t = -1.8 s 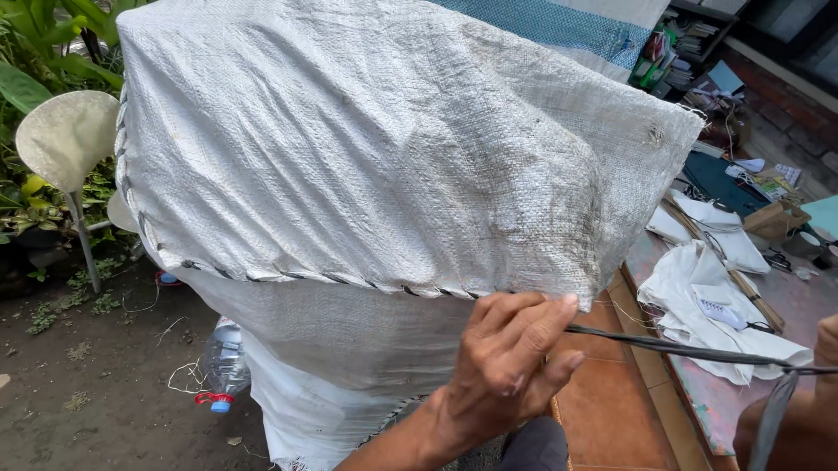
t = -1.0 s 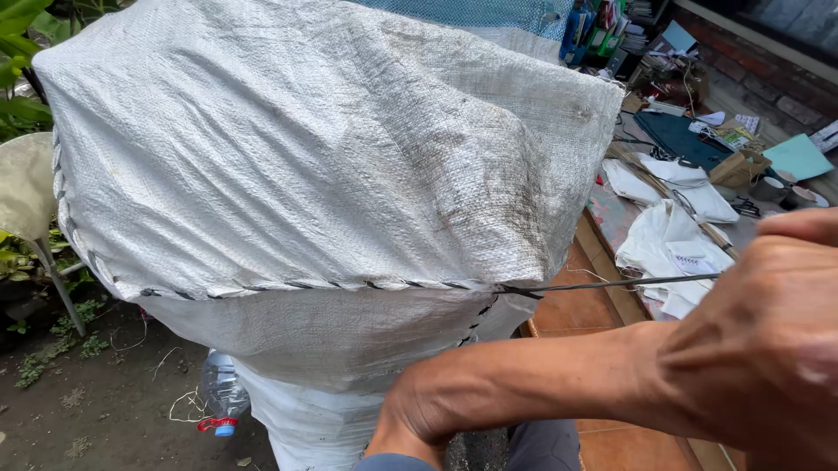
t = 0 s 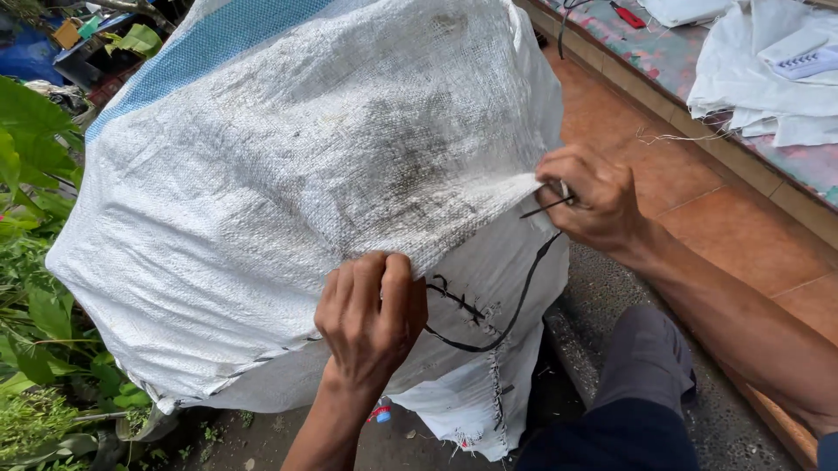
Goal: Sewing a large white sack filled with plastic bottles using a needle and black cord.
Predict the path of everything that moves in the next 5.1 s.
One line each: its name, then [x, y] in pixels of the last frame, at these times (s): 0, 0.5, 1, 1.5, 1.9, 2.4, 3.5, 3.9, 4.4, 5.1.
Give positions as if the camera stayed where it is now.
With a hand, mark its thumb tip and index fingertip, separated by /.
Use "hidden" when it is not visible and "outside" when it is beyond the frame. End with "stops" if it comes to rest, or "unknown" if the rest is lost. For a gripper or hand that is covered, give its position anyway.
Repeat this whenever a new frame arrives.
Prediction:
large white woven sack with blue stripes: [321, 209] [313, 209] [315, 213] [310, 217] [305, 223] [305, 220] [304, 219] [311, 224] [311, 223] [307, 234]
large dark sewing needle: [546, 208] [501, 147] [495, 212] [503, 189] [540, 194] [533, 235] [529, 128] [589, 177] [447, 268] [433, 269]
black sewing cord: [517, 311] [520, 262] [520, 280] [528, 278] [496, 293] [476, 301] [520, 232] [505, 248] [465, 326] [450, 328]
left hand: [394, 258]/[403, 258] [414, 225]/[426, 236] [420, 240]/[426, 243] [420, 297]/[388, 272] [420, 278]/[396, 268] [420, 274]/[397, 267] [431, 257]/[423, 236] [414, 275]/[406, 261] [408, 278]/[399, 269] [401, 277]/[392, 271]
right hand: [534, 174]/[536, 176] [512, 88]/[514, 103] [482, 143]/[482, 159] [489, 159]/[474, 155] [527, 219]/[506, 137] [496, 258]/[505, 191] [545, 94]/[514, 66] [596, 161]/[564, 160] [470, 274]/[464, 265] [448, 276]/[444, 266]

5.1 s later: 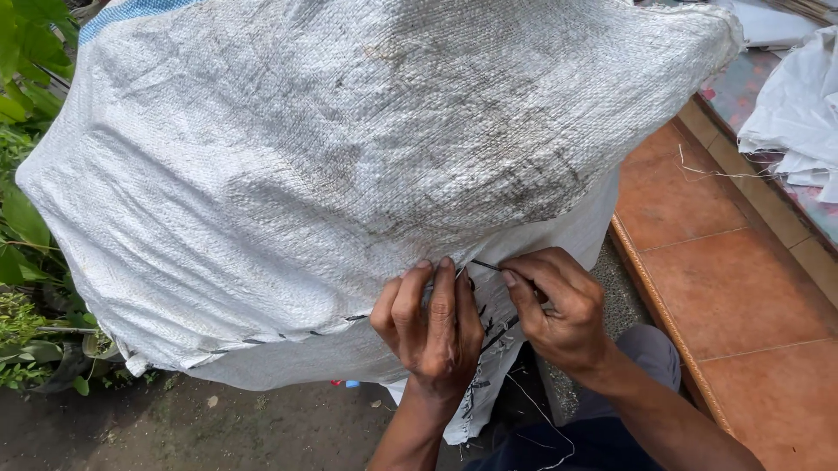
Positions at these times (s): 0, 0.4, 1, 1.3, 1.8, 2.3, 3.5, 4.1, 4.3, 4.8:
large white woven sack with blue stripes: [340, 190] [307, 200] [284, 217] [278, 214] [267, 234] [280, 219] [349, 166] [405, 139] [388, 146] [400, 143]
large dark sewing needle: [490, 266] [478, 262] [431, 253] [415, 251] [410, 252] [516, 271] [784, 159] [687, 61] [628, 70] [811, 81]
black sewing cord: [498, 336] [493, 338] [483, 337] [485, 356] [462, 343] [431, 307] [598, 249] [604, 164] [587, 188] [629, 242]
left hand: [455, 269]/[452, 263] [456, 270]/[454, 263] [435, 276]/[446, 273] [430, 283]/[445, 278] [427, 296]/[447, 280] [455, 282]/[455, 271] [503, 273]/[480, 262] [497, 225]/[500, 203] [504, 231]/[520, 213] [501, 279]/[500, 229]
right hand: [506, 278]/[504, 265] [489, 269]/[489, 262] [476, 256]/[468, 259] [437, 265]/[434, 259] [418, 254]/[425, 253] [509, 312]/[509, 262] [710, 133]/[739, 78] outside/[694, 5] [640, 44]/[645, 55] [735, 105]/[763, 10]

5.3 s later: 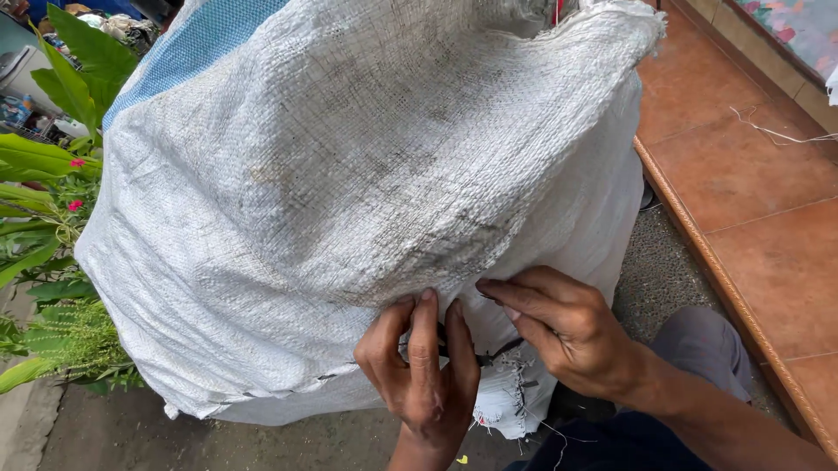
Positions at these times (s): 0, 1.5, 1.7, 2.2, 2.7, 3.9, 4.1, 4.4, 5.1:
large white woven sack with blue stripes: [360, 209] [282, 255] [275, 258] [261, 275] [299, 273] [332, 205] [329, 204] [346, 204] [355, 193]
large dark sewing needle: hidden [453, 294] [435, 286] [416, 290] hidden hidden [637, 208] [652, 193] hidden
black sewing cord: [504, 348] [479, 350] [477, 346] [453, 372] [580, 289] [590, 324] [594, 308] [603, 276] [589, 260]
left hand: [450, 308]/[434, 295] [433, 310]/[426, 303] [432, 309]/[427, 303] [444, 320]/[436, 304] [457, 311]/[451, 297] [491, 311]/[476, 305] [507, 301]/[488, 290] [505, 240]/[478, 242] [495, 253]/[500, 237]
right hand: [515, 314]/[483, 288] [473, 302]/[456, 289] [474, 298]/[460, 288] [432, 310]/[422, 283] [709, 276]/[641, 226] [589, 255]/[580, 209] [601, 194]/[602, 185] [598, 98]/[624, 115] [584, 105]/[573, 112]

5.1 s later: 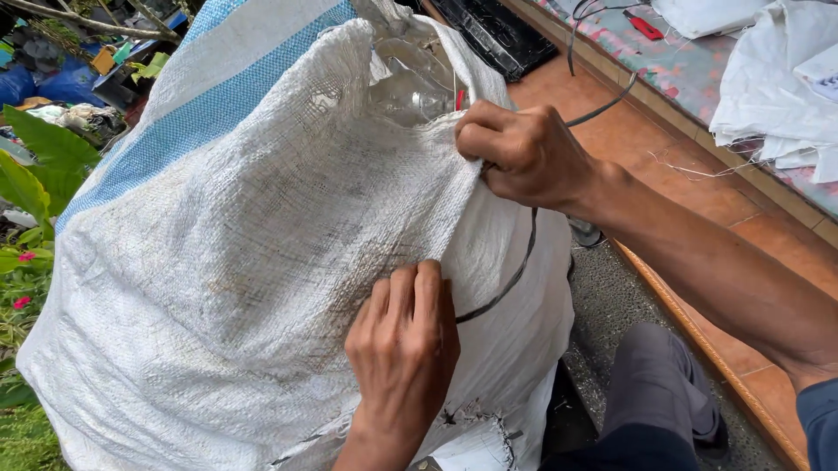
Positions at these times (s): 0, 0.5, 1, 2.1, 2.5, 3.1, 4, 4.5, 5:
large white woven sack with blue stripes: [301, 242] [311, 254] [306, 258] [288, 264] [279, 268] [287, 263] [286, 264] [254, 279] [231, 295]
large dark sewing needle: hidden hidden hidden [487, 323] [478, 340] [459, 325] [433, 305] [428, 312] [375, 297]
black sewing cord: [517, 275] [492, 260] [492, 370] [469, 395] [478, 381] [469, 380] [453, 369] [449, 371] [428, 385]
left hand: [431, 279]/[430, 265] [419, 335]/[404, 304] [411, 324]/[408, 310] [403, 316]/[402, 306] [406, 315]/[409, 308] [415, 321]/[414, 306] [412, 321]/[409, 308] [409, 326]/[404, 313] [402, 323]/[395, 313]
right hand: [490, 146]/[479, 154] [479, 121]/[470, 141] [538, 280]/[491, 248] [447, 306]/[434, 289] [447, 297]/[435, 299] [466, 328]/[441, 279] [440, 310]/[431, 300] [441, 322]/[423, 306] [390, 306]/[380, 291]

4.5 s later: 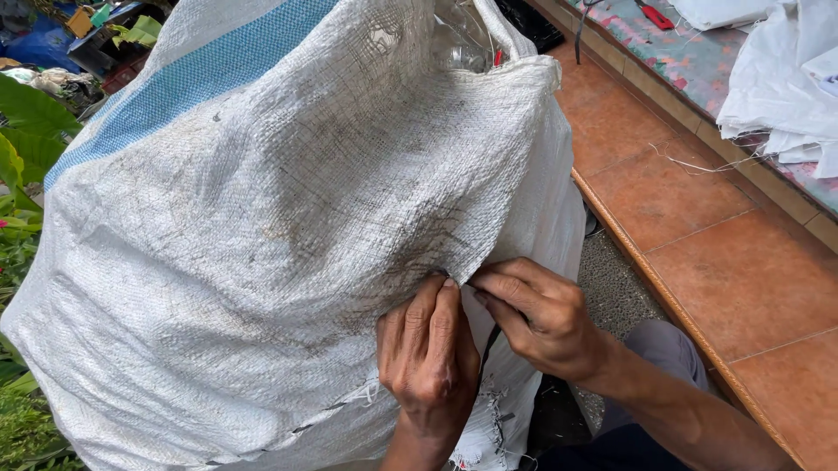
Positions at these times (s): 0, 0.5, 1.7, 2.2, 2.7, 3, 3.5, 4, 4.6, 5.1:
large white woven sack with blue stripes: [295, 235] [270, 249] [309, 190] [309, 56] [336, 94] [299, 152] [287, 209] [276, 211] [296, 201] [296, 209]
large dark sewing needle: [470, 284] [427, 262] [642, 115] hidden hidden hidden hidden hidden hidden hidden
black sewing cord: [490, 344] [480, 354] [538, 231] [596, 114] [575, 142] [537, 208] [534, 221] [558, 194] [544, 281] [540, 286]
left hand: [452, 296]/[452, 281] [447, 292]/[444, 280] [460, 274]/[447, 259] [494, 217]/[471, 208] [482, 251]/[470, 226] [463, 248]/[475, 232] [472, 261]/[471, 243] [491, 257]/[470, 238] [490, 267]/[471, 249] [467, 256]/[470, 253]
right hand: [480, 295]/[467, 277] [441, 272]/[434, 255] [583, 143]/[576, 114] [551, 50]/[567, 50] [543, 112]/[498, 51] [518, 163]/[491, 171] [498, 135]/[503, 152] [592, 97]/[533, 126] [552, 245]/[516, 243] [527, 260]/[486, 252]

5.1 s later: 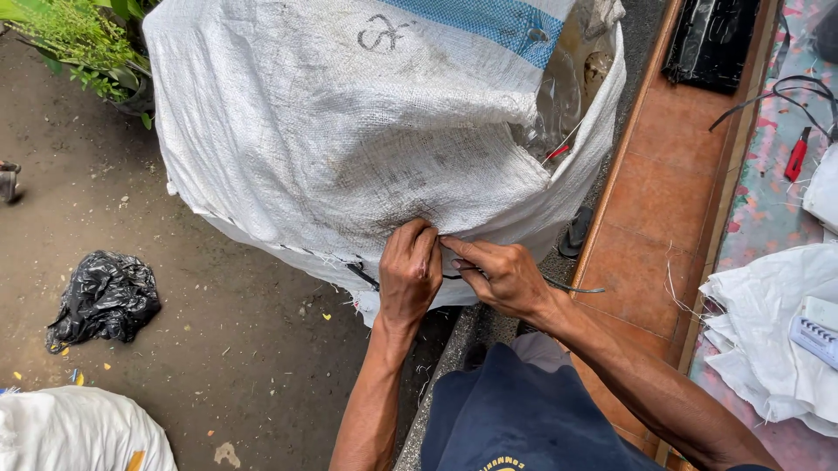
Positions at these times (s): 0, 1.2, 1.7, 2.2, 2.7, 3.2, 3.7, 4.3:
large white woven sack with blue stripes: [373, 137] [364, 137] [363, 134] [356, 138] [351, 142] [350, 141] [344, 144] [354, 133]
large dark sewing needle: hidden [459, 247] [453, 240] [439, 229] [431, 222] [561, 178] [562, 187] [562, 195]
black sewing cord: [452, 276] [459, 276] [456, 280] [453, 279] [447, 270] [487, 248] [486, 243] [515, 302]
left hand: [436, 234]/[437, 235] [440, 238]/[442, 233] [441, 237]/[446, 233] [436, 236]/[441, 235] [435, 236]/[441, 235] [438, 236]/[442, 236] [446, 243]/[442, 237] [490, 228]/[471, 218]
right hand: [459, 261]/[445, 241] [470, 252]/[461, 247] [460, 242]/[454, 243] [456, 247]/[448, 242] [440, 229]/[443, 222] [562, 188]/[547, 196] [539, 235]/[536, 227] [524, 207]/[522, 201]

